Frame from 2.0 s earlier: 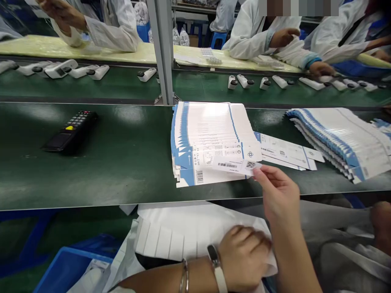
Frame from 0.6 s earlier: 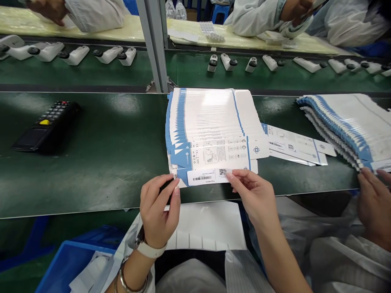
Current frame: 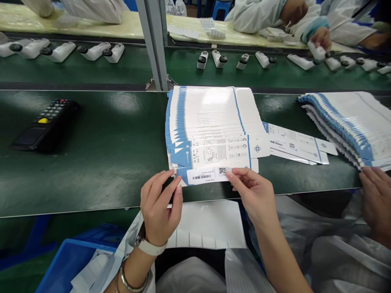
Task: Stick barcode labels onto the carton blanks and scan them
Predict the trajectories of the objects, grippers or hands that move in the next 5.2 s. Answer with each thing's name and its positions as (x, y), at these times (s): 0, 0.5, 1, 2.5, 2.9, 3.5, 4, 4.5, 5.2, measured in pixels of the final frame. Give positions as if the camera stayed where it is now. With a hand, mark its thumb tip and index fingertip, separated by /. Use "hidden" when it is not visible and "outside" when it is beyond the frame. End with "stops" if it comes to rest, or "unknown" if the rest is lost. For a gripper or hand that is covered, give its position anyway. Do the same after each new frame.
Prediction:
left hand: (177, 189)/(183, 178) (180, 189)/(185, 176) (181, 189)/(186, 176) (185, 190)/(191, 176) (186, 190)/(191, 175) (189, 195)/(193, 176) (190, 195)/(194, 177) (194, 196)/(200, 178) (248, 239)/(249, 198)
right hand: (228, 175)/(228, 173) (228, 175)/(228, 172) (228, 174)/(228, 172) (227, 174)/(227, 172) (227, 173)/(227, 172) (228, 172)/(225, 172) (227, 170)/(225, 172) (248, 168)/(253, 157) (249, 169)/(252, 159)

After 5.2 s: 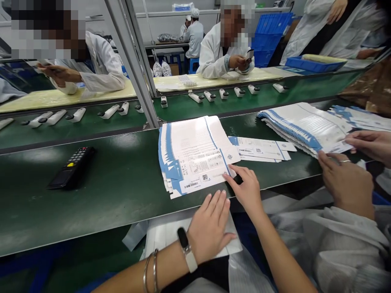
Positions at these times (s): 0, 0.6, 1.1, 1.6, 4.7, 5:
blue and white carton blank: (200, 169) (200, 168) (200, 168) (200, 169) (261, 147) (261, 147)
white label backing strip: (174, 236) (174, 236) (174, 236) (174, 236) (204, 226) (200, 243)
left hand: (236, 235)/(229, 198) (221, 220)/(217, 192) (217, 215)/(215, 191) (216, 214)/(214, 189) (199, 233)/(199, 222) (196, 243)/(196, 226)
right hand: (226, 175)/(228, 167) (225, 174)/(228, 166) (225, 174)/(228, 166) (225, 173)/(228, 166) (213, 221)/(214, 201) (210, 214)/(214, 215)

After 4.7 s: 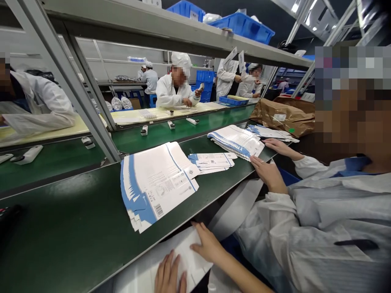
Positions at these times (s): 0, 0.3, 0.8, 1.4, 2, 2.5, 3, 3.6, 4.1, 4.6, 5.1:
white barcode label: hidden hidden hidden (137, 280) (143, 279) (155, 272) (155, 274) (162, 260) (156, 248) (151, 238) (167, 219)
white label backing strip: (183, 260) (177, 281) outside hidden outside outside (139, 287) (151, 261) (157, 253) (163, 289) (163, 271)
left hand: (182, 274)/(179, 258) (178, 285)/(174, 263) outside (67, 279)/(81, 234) (116, 292)/(113, 266) (130, 285)/(133, 276) (132, 285)/(131, 289) (139, 278)/(147, 264) outside/(165, 291) (123, 261)/(113, 242) (150, 230)/(140, 214)
right hand: (193, 249)/(190, 225) (186, 240)/(190, 241) (162, 247)/(165, 246) (150, 243)/(137, 228) (153, 238)/(139, 235) (158, 238)/(149, 230) (159, 242)/(154, 249) (166, 231)/(159, 227) (170, 230)/(165, 232) (192, 246)/(190, 250) (204, 214)/(200, 213)

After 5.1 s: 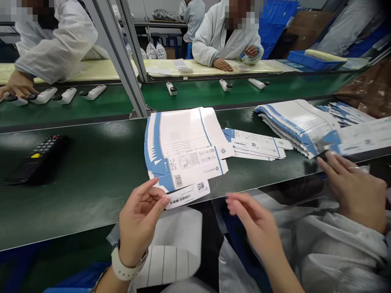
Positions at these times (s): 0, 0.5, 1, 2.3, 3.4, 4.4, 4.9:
white barcode label: (186, 195) (197, 184) (196, 176) hidden (187, 180) stops
white label backing strip: (173, 247) (153, 246) (152, 262) (178, 248) (182, 237) stops
left hand: (166, 198)/(157, 178) (145, 224)/(134, 217) (156, 250)/(148, 229) (242, 251)/(237, 235) (152, 199)/(153, 186) (159, 198)/(159, 182) (167, 204)/(170, 184)
right hand: (229, 203)/(224, 197) (209, 178)/(209, 175) (203, 179)/(207, 170) unknown

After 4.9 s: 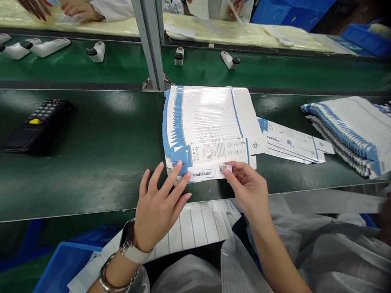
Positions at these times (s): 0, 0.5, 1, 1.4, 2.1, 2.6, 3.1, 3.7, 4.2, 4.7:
white barcode label: (209, 172) (209, 171) (208, 171) (208, 170) (207, 170) (213, 167) (214, 163) (213, 161) (254, 156) (289, 139)
blue and white carton blank: (216, 159) (216, 159) (216, 159) (216, 159) (216, 159) (216, 159) (222, 151) (222, 151) (272, 148) (295, 135)
left hand: (185, 195)/(191, 175) (187, 196)/(192, 175) (189, 197)/(194, 175) (189, 199)/(194, 175) (195, 199)/(197, 173) (215, 203)/(218, 174) (219, 200)/(223, 172) (244, 241)/(256, 213) (168, 203)/(172, 194) unknown
right hand: (225, 171)/(224, 165) (225, 171)/(224, 165) (225, 170)/(223, 165) (225, 169)/(223, 163) (224, 169)/(223, 162) (227, 169)/(225, 160) (256, 157)/(260, 145) (260, 157)/(260, 145) (324, 157)/(324, 155) (329, 146)/(333, 148)

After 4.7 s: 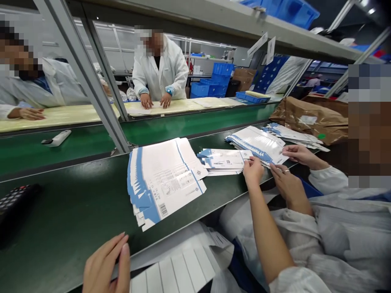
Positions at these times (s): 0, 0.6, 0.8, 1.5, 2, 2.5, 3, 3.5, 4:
white label backing strip: (182, 269) (182, 269) (182, 269) (182, 269) (182, 269) (182, 269) (176, 273) (184, 275) (167, 282)
right hand: (246, 160)/(248, 160) (246, 160)/(249, 157) (222, 161)/(227, 153) (153, 145)/(158, 142) (148, 149)/(156, 149) (169, 137)/(168, 137) (193, 248)/(193, 229) (218, 248)/(212, 229) (222, 230)/(216, 219)

